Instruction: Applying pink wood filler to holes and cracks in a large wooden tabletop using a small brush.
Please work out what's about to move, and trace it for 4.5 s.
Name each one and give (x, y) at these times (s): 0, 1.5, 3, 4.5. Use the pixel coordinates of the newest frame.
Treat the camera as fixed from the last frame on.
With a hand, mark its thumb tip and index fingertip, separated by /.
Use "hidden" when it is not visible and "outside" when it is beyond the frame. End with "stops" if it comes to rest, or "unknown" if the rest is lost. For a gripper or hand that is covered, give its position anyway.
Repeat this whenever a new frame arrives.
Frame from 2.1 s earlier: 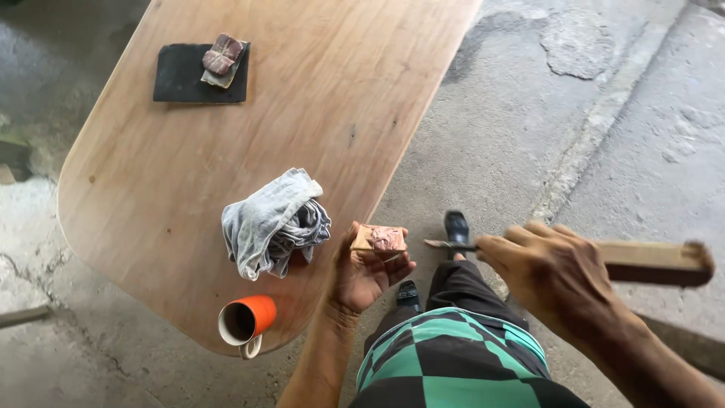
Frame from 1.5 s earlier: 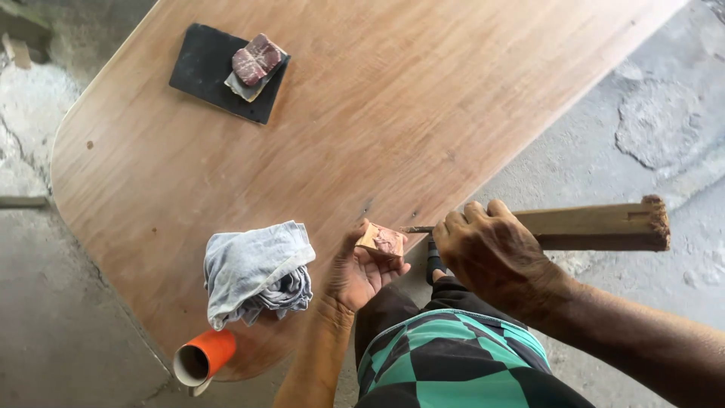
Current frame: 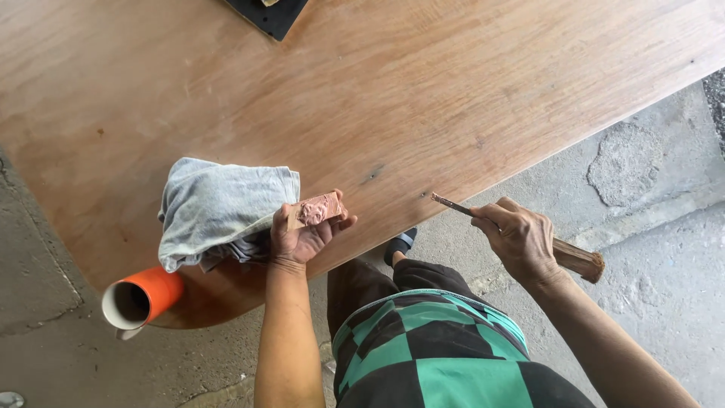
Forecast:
narrow chisel with long wooden handle: (521, 236) (518, 236) (521, 221) (538, 212)
right hand: (471, 224)/(473, 216) (478, 220)/(475, 218) (471, 210)/(471, 208) (480, 203)/(483, 203)

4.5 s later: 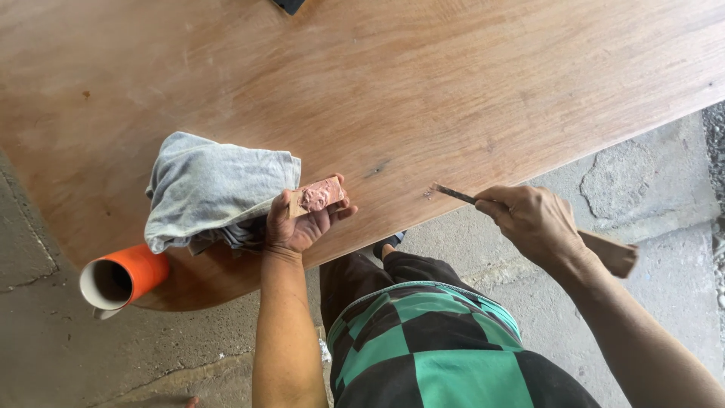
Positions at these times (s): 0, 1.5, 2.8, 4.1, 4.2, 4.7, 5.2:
narrow chisel with long wooden handle: (536, 224) (479, 205) (481, 203) (481, 206) (484, 208) (482, 208) (492, 209)
left hand: (281, 192)/(340, 181) (287, 197)/(344, 184) (297, 197)/(350, 186) stops
right hand: (480, 210)/(482, 210) (434, 196)/(433, 193) (426, 192)/(429, 189) (427, 194)/(431, 193) (432, 194)/(436, 195) stops

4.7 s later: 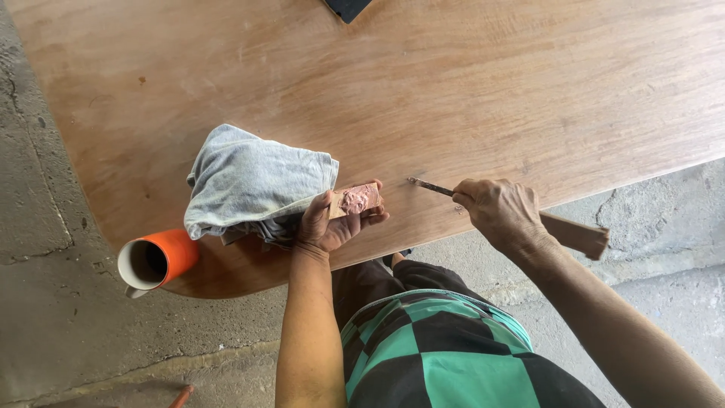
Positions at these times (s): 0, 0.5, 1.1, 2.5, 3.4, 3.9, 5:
small wood block with pink filler: (355, 201) (355, 198) (343, 181) outside outside outside outside
narrow chisel with long wooden handle: (510, 213) (519, 215) (631, 333) outside outside outside outside
left hand: (325, 193)/(377, 187) (326, 190)/(378, 188) (342, 170)/(359, 168) outside outside/(724, 75) outside/(724, 72) outside
right hand: (456, 199)/(458, 199) (461, 198)/(464, 200) (612, 289)/(606, 287) outside outside outside outside

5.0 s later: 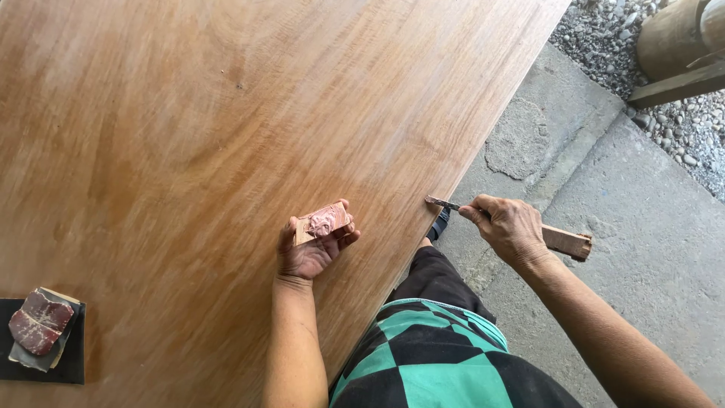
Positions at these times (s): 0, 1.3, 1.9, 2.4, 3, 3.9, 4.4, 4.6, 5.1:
small wood block with pink filler: (321, 223) (340, 225) (376, 235) (390, 242) (326, 222) (338, 227) stops
narrow chisel with long wooden handle: (510, 224) (515, 232) (516, 245) (521, 248) (513, 233) (503, 234) stops
left hand: (289, 220)/(345, 203) (309, 225)/(354, 205) (364, 244)/(381, 207) (394, 263)/(394, 212) (296, 226)/(341, 196) (309, 226)/(357, 206) stops
right hand: (461, 214)/(472, 216) (473, 211)/(474, 204) (438, 246)/(451, 235) (459, 237)/(450, 234) (464, 222)/(462, 211) (453, 218)/(455, 211) stops

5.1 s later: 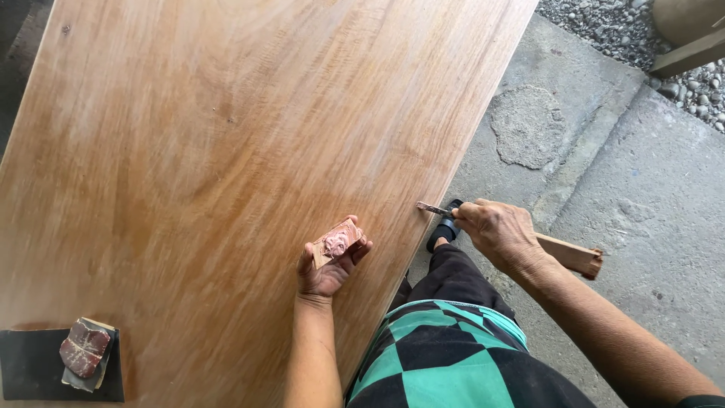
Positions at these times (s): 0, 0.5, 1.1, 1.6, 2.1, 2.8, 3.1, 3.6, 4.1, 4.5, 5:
small wood block with pink filler: (335, 243) (336, 246) (323, 235) (403, 125) (471, 33) outside outside outside outside outside outside
narrow chisel with long wooden handle: (511, 236) (518, 235) (574, 237) (692, 212) outside outside outside outside outside outside outside
left hand: (304, 246)/(354, 220) (303, 250)/(354, 223) (294, 242)/(338, 208) (384, 124)/(412, 105) (451, 28)/(480, 17) outside outside outside outside outside outside
right hand: (454, 223)/(458, 217) (458, 222)/(463, 219) (524, 214)/(522, 208) (643, 178)/(641, 174) (693, 88)/(691, 85) outside outside outside outside outside outside

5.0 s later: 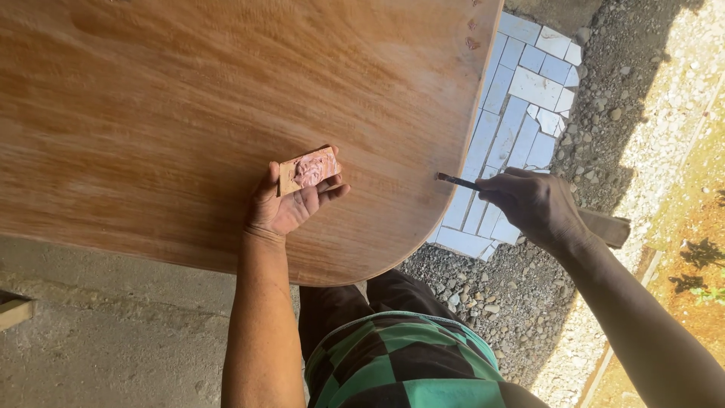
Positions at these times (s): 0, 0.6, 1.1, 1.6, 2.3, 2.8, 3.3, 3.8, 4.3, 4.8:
small wood block with pink filler: (308, 171) (310, 175) (311, 176) (310, 178) (310, 179) (310, 180) (318, 180) stops
narrow chisel with long wooden handle: (535, 205) (538, 207) (539, 208) (538, 211) (517, 265) (527, 254) (547, 209) (567, 200) (569, 200) (575, 204)
left hand: (268, 166)/(332, 152) (268, 169)/(335, 154) (270, 171)/(337, 156) (268, 175)/(334, 157) (270, 176)/(336, 158) (270, 177)/(337, 157) (277, 174)/(341, 160) (278, 175)/(345, 161) (276, 179)/(343, 162) (276, 180)/(342, 163)
right hand: (483, 193)/(481, 189) (487, 191)/(485, 190) (483, 194)/(481, 191) (485, 195)/(482, 193) (480, 212)/(469, 220) (477, 204)/(472, 215) (495, 200)/(493, 196) (502, 193)/(500, 192) stops

